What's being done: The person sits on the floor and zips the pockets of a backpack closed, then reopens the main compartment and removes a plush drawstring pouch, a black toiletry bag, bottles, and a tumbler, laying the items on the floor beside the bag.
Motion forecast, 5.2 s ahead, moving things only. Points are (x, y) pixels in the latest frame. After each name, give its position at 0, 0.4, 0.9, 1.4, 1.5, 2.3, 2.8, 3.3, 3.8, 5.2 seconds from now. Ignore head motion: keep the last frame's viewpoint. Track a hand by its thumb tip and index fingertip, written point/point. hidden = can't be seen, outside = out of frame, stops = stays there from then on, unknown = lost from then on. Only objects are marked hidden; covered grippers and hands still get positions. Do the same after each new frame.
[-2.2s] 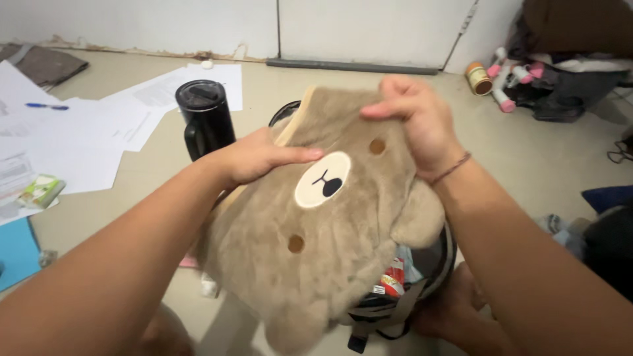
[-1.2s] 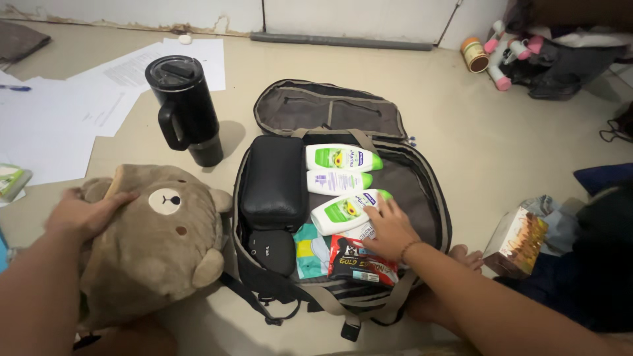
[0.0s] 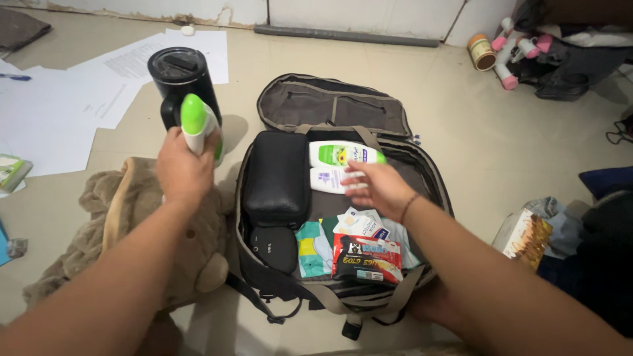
black and grey backpack: (344, 218) (344, 218) (344, 218) (344, 218) (355, 214) (368, 216) stops
white bottle with green cap: (201, 127) (219, 150) (236, 169) (229, 168) (231, 166) (233, 167) (227, 166) (221, 165) stops
white bottle with green cap: (331, 180) (331, 180) (331, 180) (331, 180) (331, 180) (380, 167) (235, 167) (239, 181) (230, 183) (230, 183)
white bottle with green cap: (346, 154) (346, 154) (346, 154) (346, 154) (346, 154) (346, 154) (346, 154) (354, 163) (362, 155) (241, 166)
left hand: (221, 135)/(205, 136) (230, 156)/(214, 152) (244, 196)/(233, 160) (240, 194)/(226, 187) (241, 205)/(234, 188) (256, 194)/(249, 181) (244, 171)/(219, 157) (238, 188)/(227, 180) (287, 168)/(273, 168) (295, 215)/(268, 179)
right hand: (351, 162)/(344, 172) (352, 222)/(354, 232) (350, 232)/(356, 237) (406, 192)/(417, 189) (428, 181)/(436, 184) (377, 194)/(383, 186) (325, 182)/(329, 177) (366, 196)/(372, 154) (370, 171)/(361, 178) (352, 232)/(351, 199)

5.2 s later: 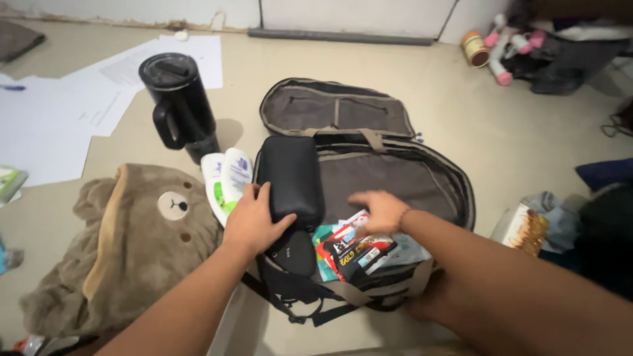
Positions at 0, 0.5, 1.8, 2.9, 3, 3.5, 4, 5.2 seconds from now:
bunch of red and teal packets: (358, 248) (362, 258) (232, 231) (253, 240) (257, 241) (243, 205) stops
small black square speaker: (295, 252) (295, 252) (295, 252) (313, 251) (318, 250) (280, 217) (243, 237) (233, 238)
black toiletry bag: (292, 181) (292, 181) (292, 181) (292, 181) (292, 181) (292, 181) (305, 179) (327, 183)
left hand: (293, 217)/(265, 182) (269, 216)/(252, 205) (244, 220)/(187, 176) (237, 230)/(224, 211) (240, 235)/(233, 216) (288, 253)/(282, 184) (270, 267)/(241, 196) (340, 228)/(309, 188)
right hand: (350, 232)/(349, 199) (380, 260)/(378, 237) (358, 257)/(372, 214) (311, 247)/(332, 252) (319, 239)/(342, 249) (301, 199)/(307, 216) (311, 226)/(335, 176) (354, 195)/(348, 201)

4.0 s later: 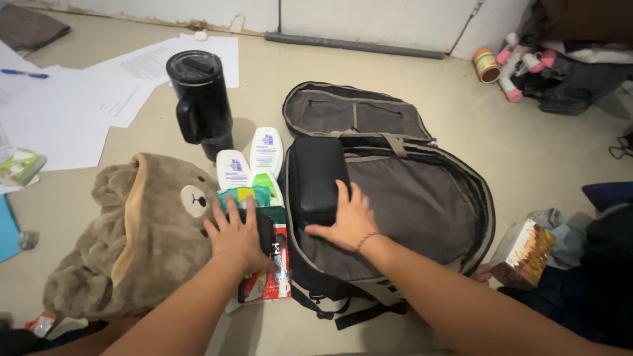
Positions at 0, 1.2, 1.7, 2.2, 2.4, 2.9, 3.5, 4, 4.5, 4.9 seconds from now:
black toiletry bag: (318, 180) (339, 185) (329, 197) (312, 192) (311, 191) (322, 183) (321, 185) (347, 220) (340, 209) (343, 211)
left hand: (274, 267)/(249, 194) (345, 232)/(316, 190) (310, 210)/(298, 212) (284, 211)/(307, 232) (286, 214)/(310, 233) (295, 176)/(325, 215) (322, 170)/(330, 207) (313, 233)/(321, 217) (291, 196)/(286, 193) (313, 220)/(289, 209)
right hand: (316, 229)/(342, 181) (360, 201)/(354, 206) (361, 195)/(358, 199) (319, 212)/(330, 192) (312, 223)/(317, 174) (330, 227)/(333, 232) (332, 229)/(346, 237) (396, 190)/(402, 203) (395, 208)/(387, 216) (401, 209)/(403, 221)

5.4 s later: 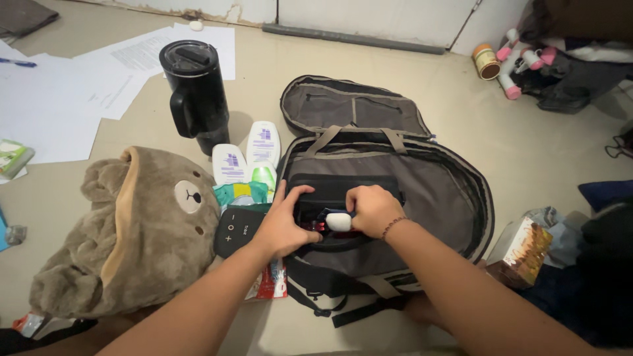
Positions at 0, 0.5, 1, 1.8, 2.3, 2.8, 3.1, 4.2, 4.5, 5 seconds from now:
blue tube with black cap: (351, 211) (348, 204) (343, 194) (242, 188) (252, 182) (256, 180) (252, 176) stops
white earbud case: (338, 222) (338, 222) (338, 222) (338, 222) (338, 222) (348, 236) (354, 240) (293, 191) (284, 193) (263, 182)
red pen-shaped stick with loop: (364, 221) (364, 221) (364, 221) (364, 221) (364, 221) (351, 228) (346, 231) (315, 188) (302, 199) (277, 186)
left hand: (318, 239)/(311, 189) (310, 235)/(310, 187) (310, 221)/(310, 182) (245, 175)/(220, 169) (253, 185)/(243, 160) (258, 193)/(251, 181) (274, 219)/(264, 210) (302, 184)/(304, 187) (297, 195)/(292, 193) (273, 189)/(252, 178)
right hand: (354, 219)/(351, 210) (347, 231)/(331, 214) (344, 197)/(347, 189) (348, 200)/(353, 203) (351, 225)/(347, 207) (342, 247)/(348, 229) (351, 249)/(353, 230) (304, 199)/(297, 195) (304, 208)/(293, 202) (309, 212)/(303, 208)

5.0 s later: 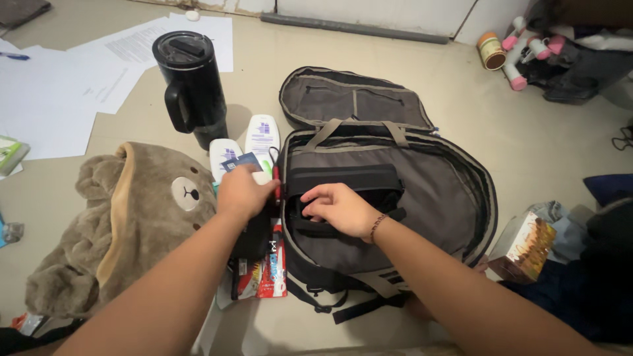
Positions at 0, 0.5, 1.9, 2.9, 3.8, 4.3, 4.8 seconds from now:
black toiletry bag: (344, 198) (344, 198) (348, 192) (346, 196) (341, 192) (339, 188) (348, 181)
white earbud case: (261, 179) (179, 185) (215, 194) stops
small dark red toy car: hidden hidden (334, 215) hidden (236, 190) stops
left hand: (273, 184)/(252, 173) (230, 188)/(208, 164) (316, 224)/(316, 192) (251, 178)/(230, 164) (335, 208)/(317, 211) (343, 207)/(328, 208) (345, 209)/(332, 204)
right hand: (310, 207)/(303, 203) (329, 212)/(328, 211) (319, 200)/(322, 210) (375, 171)/(388, 168) (346, 243)/(351, 258) (338, 243)/(338, 252) (361, 199)/(377, 200)

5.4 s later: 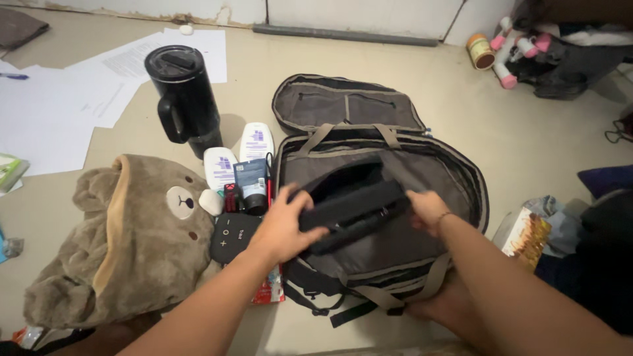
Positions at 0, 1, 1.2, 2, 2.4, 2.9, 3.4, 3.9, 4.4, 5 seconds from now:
black toiletry bag: (351, 206) (340, 200) (338, 198) (334, 206) (334, 206) (331, 197) (335, 193) (328, 204) (328, 204) (329, 195)
black camera: (361, 218) (361, 218) (361, 218) (330, 173) (268, 158) (216, 211) stops
small black and white toy car: hidden hidden hidden hidden (316, 216) (316, 216) (314, 221) (317, 179) (217, 167) (228, 178)
left hand: (323, 235)/(307, 212) (312, 227)/(308, 207) (311, 225)/(311, 202) (329, 203)/(309, 189) (261, 152)/(253, 144) (205, 200)/(181, 189) (288, 235)/(304, 195) (317, 202)/(318, 181) (223, 172)/(209, 165) (226, 183)/(202, 171)
right hand: (407, 191)/(406, 202) (403, 186)/(406, 190) (366, 190)/(369, 183) (354, 165)/(352, 153) (330, 160)/(331, 156) (349, 190)/(352, 190) (330, 225)/(319, 209) (327, 185)/(319, 171) (339, 175)/(341, 167) (352, 194)/(353, 192)

